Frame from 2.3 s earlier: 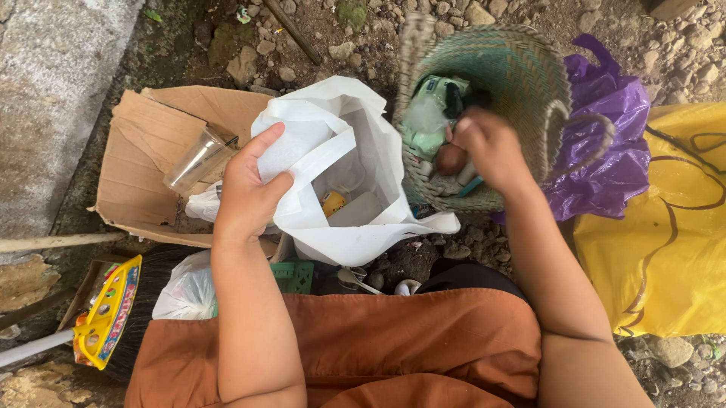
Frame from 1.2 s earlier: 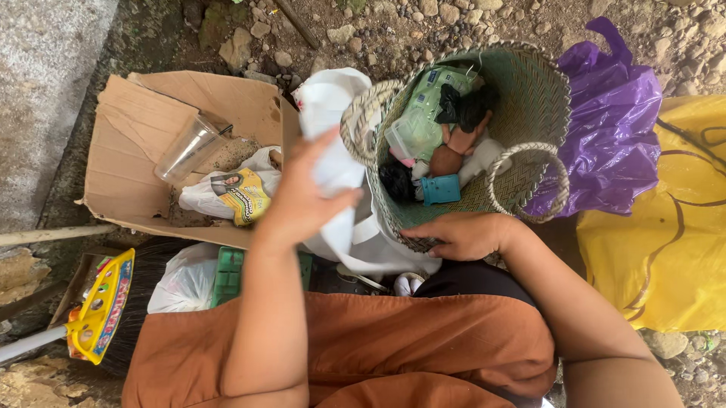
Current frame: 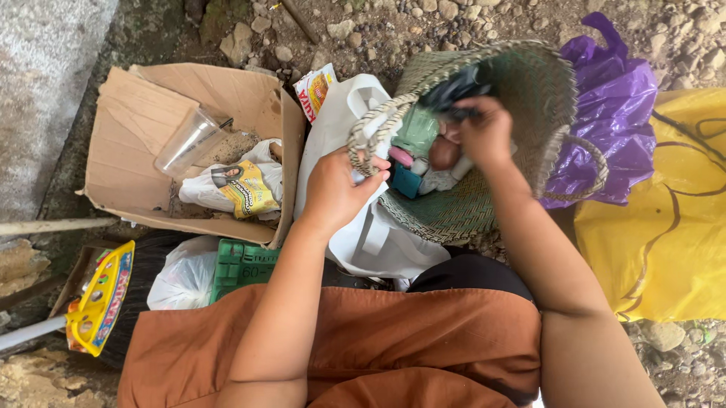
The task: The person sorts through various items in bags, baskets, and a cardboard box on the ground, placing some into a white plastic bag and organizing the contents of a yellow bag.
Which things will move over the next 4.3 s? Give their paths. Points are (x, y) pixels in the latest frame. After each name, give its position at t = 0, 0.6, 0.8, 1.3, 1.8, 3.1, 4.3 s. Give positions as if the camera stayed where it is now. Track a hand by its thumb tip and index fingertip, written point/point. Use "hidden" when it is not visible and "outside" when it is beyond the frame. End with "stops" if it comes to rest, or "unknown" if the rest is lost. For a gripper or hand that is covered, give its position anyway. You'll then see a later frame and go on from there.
white tote bag: (354, 193) (354, 193) (354, 193) (354, 193) (339, 172) (355, 152) (355, 140)
woven basket: (476, 138) (477, 138) (482, 140) (480, 143) (474, 96) outside outside
large cardboard box: (195, 153) (195, 153) (195, 153) (195, 153) (195, 153) (195, 153) (142, 186)
plastic doll: (446, 147) (449, 138) (447, 116) (443, 63) (438, 16) stops
pale green plastic container: (417, 130) (417, 130) (448, 98) outside stops
crumpled black plastic: (456, 94) outside stops
left hand: (385, 175)/(383, 167) (394, 181)/(390, 172) (393, 182)/(388, 173) (384, 176)/(379, 160) (321, 155)/(291, 121) (283, 181)/(252, 104) (68, 247)/(74, 241)
right hand: (458, 128)/(456, 108) (414, 194)/(398, 184) (441, 146)/(434, 147) (457, 131)/(452, 115) (465, 195)/(446, 179) (453, 120)/(459, 100) (214, 210)/(178, 186)

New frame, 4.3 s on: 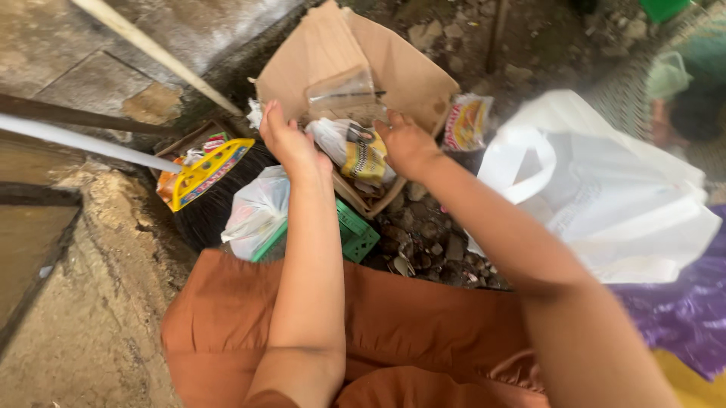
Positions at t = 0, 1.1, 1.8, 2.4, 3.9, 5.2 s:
white tote bag: (590, 193) (590, 193) (590, 193) (606, 177) (569, 193) (569, 193)
large cardboard box: (357, 102) (378, 90) (390, 129) (424, 114) (410, 118) (444, 76)
clear plastic cup: (340, 93) (340, 93) (432, 35) outside hidden hidden
yellow printed wrapper: (363, 153) (406, 208) hidden hidden hidden hidden
small white plastic bag: (331, 138) (385, 120) (394, 170) (394, 170) (255, 76) (363, 183)
left hand: (279, 112)/(274, 108) (327, 164)/(299, 134) (355, 176)/(315, 149) (559, 212)/(554, 153) (259, 112)/(250, 108) (306, 138)/(294, 131)
right hand: (388, 159)/(376, 120) (408, 159)/(384, 128) (421, 77)/(444, 39) outside (460, 186)/(449, 186) (464, 153)/(454, 156)

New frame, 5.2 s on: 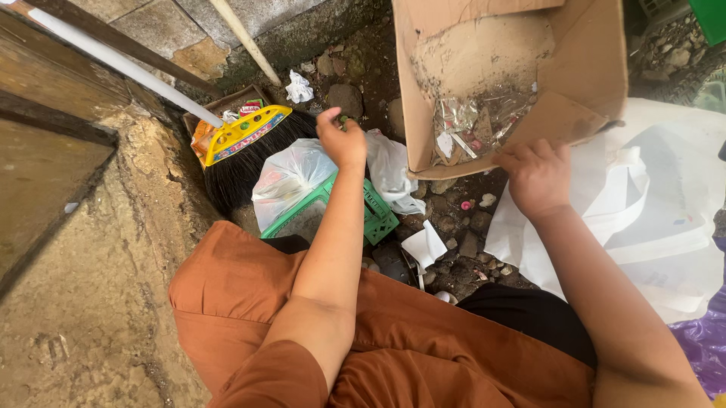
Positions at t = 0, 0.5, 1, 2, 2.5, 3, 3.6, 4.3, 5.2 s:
white tote bag: (630, 210) (630, 210) (630, 210) (630, 210) (630, 210) (630, 210) (630, 210) (630, 210) (707, 228)
yellow broom with black bristles: (247, 134) (247, 134) (248, 135) (349, 89) (337, 74) stops
knotted full plastic bag: (290, 181) (290, 181) (290, 181) (290, 181) (290, 181) (279, 185) (223, 149) (232, 138) (232, 138)
green plastic toy with gray panel: (329, 215) (329, 215) (329, 215) (329, 215) (329, 215) (324, 216) (331, 159) outside outside
left hand: (348, 120)/(338, 110) (342, 101)/(317, 96) (137, 67)/(112, 70) outside/(295, 5) (302, 142)/(303, 114) (263, 181)/(265, 174) (182, 124)/(178, 116) (515, 80)/(507, 57) (638, 167)/(657, 138)
right hand: (509, 158)/(498, 159) (506, 164)/(492, 163) (500, 164)/(488, 163) (496, 164)/(480, 157) (490, 171)/(478, 156) (372, 219)/(367, 184) (381, 152)/(394, 123) outside outside

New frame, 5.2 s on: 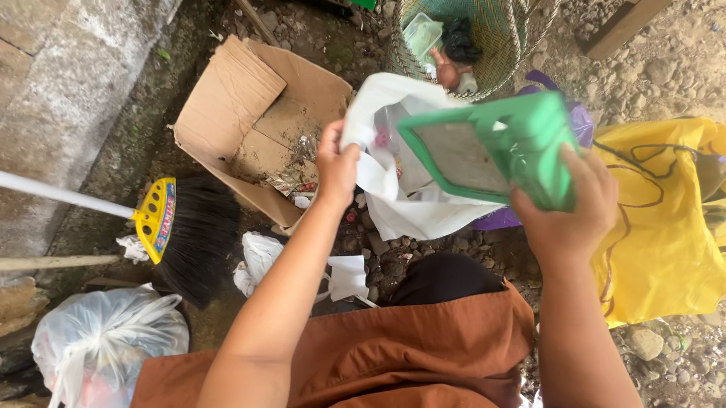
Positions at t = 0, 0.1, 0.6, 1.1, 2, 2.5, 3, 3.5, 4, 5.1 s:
white tote bag: (408, 164) (409, 164) (419, 174) (410, 173) (313, 234) stops
large cardboard box: (267, 130) (267, 130) (267, 130) (267, 130) (257, 139) (239, 141) (265, 154) (296, 161) (289, 196) (264, 225)
green plastic toy with gray panel: (493, 150) (493, 163) (452, 150) (416, 168) stops
thin clear plastic strip: hidden hidden hidden hidden hidden hidden hidden (179, 263) (209, 214) (242, 119)
left hand: (360, 148)/(354, 123) (348, 142)/(341, 122) (367, 137)/(375, 130) (370, 158)/(366, 149) (214, 234)/(202, 222) (103, 253)/(89, 233) (117, 266)/(100, 243) (146, 263)/(135, 240) (189, 271)/(183, 250) (205, 250)/(212, 236)
right hand: (527, 181)/(573, 154) (518, 190)/(553, 153) (441, 172)/(495, 139) (461, 200)/(465, 188) (296, 157)/(311, 110) (253, 177)/(248, 126) (214, 256)/(199, 255) (222, 221)/(215, 219) (263, 210)/(259, 199) (281, 148)/(275, 160)

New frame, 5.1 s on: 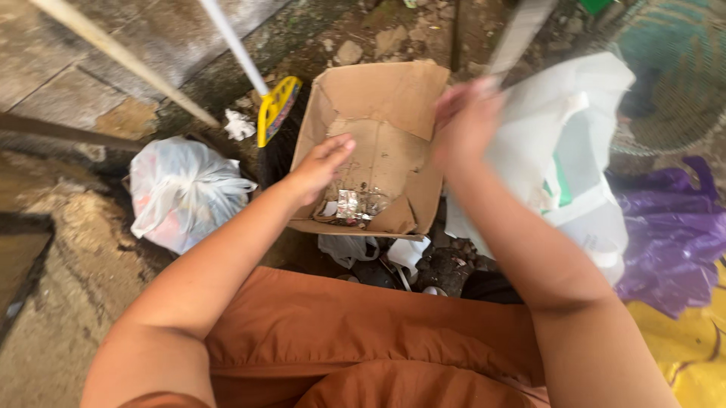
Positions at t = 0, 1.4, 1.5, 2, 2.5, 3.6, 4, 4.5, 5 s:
large cardboard box: (372, 153) (375, 150) (382, 140) (412, 77) (376, 90) (74, 194) (67, 193) (73, 189) (71, 187)
knotted full plastic bag: (187, 193) (187, 193) (187, 193) (198, 209) (247, 242) (189, 279) stops
left hand: (350, 144)/(349, 136) (118, 153)/(37, 162) (111, 139)/(22, 139) (173, 210)/(155, 194) (232, 270)/(228, 253) (57, 240)/(54, 214) (58, 248)/(45, 239) (53, 247)/(37, 234) (34, 263)/(14, 245)
right hand: (481, 90)/(462, 98) (437, 174)/(434, 164) (447, 166)/(443, 148) (473, 111)/(479, 66) (460, 111)/(459, 56) (248, 211)/(276, 147) (238, 218)/(235, 171) (223, 231)/(225, 179) (273, 184)/(288, 176)

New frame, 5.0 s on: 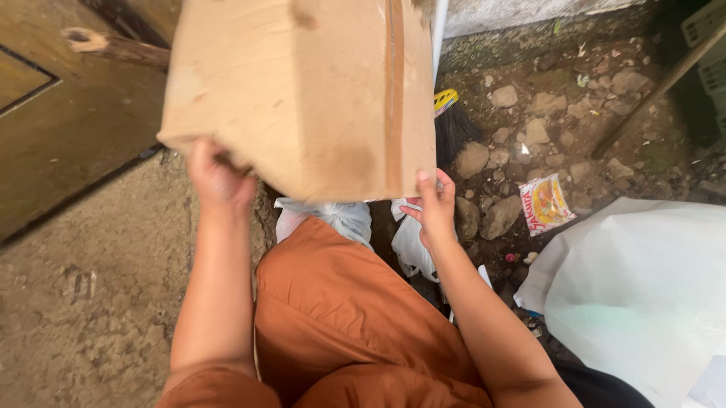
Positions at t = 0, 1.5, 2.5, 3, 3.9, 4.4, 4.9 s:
large cardboard box: (304, 96) (616, 151) (613, 185) (609, 199) (610, 206) (610, 208) (585, 173)
right hand: (422, 175)/(426, 173) outside (719, 186)/(677, 202) (623, 242)/(670, 220) (608, 234)/(635, 236) (601, 240)/(630, 234) (702, 199)/(672, 210)

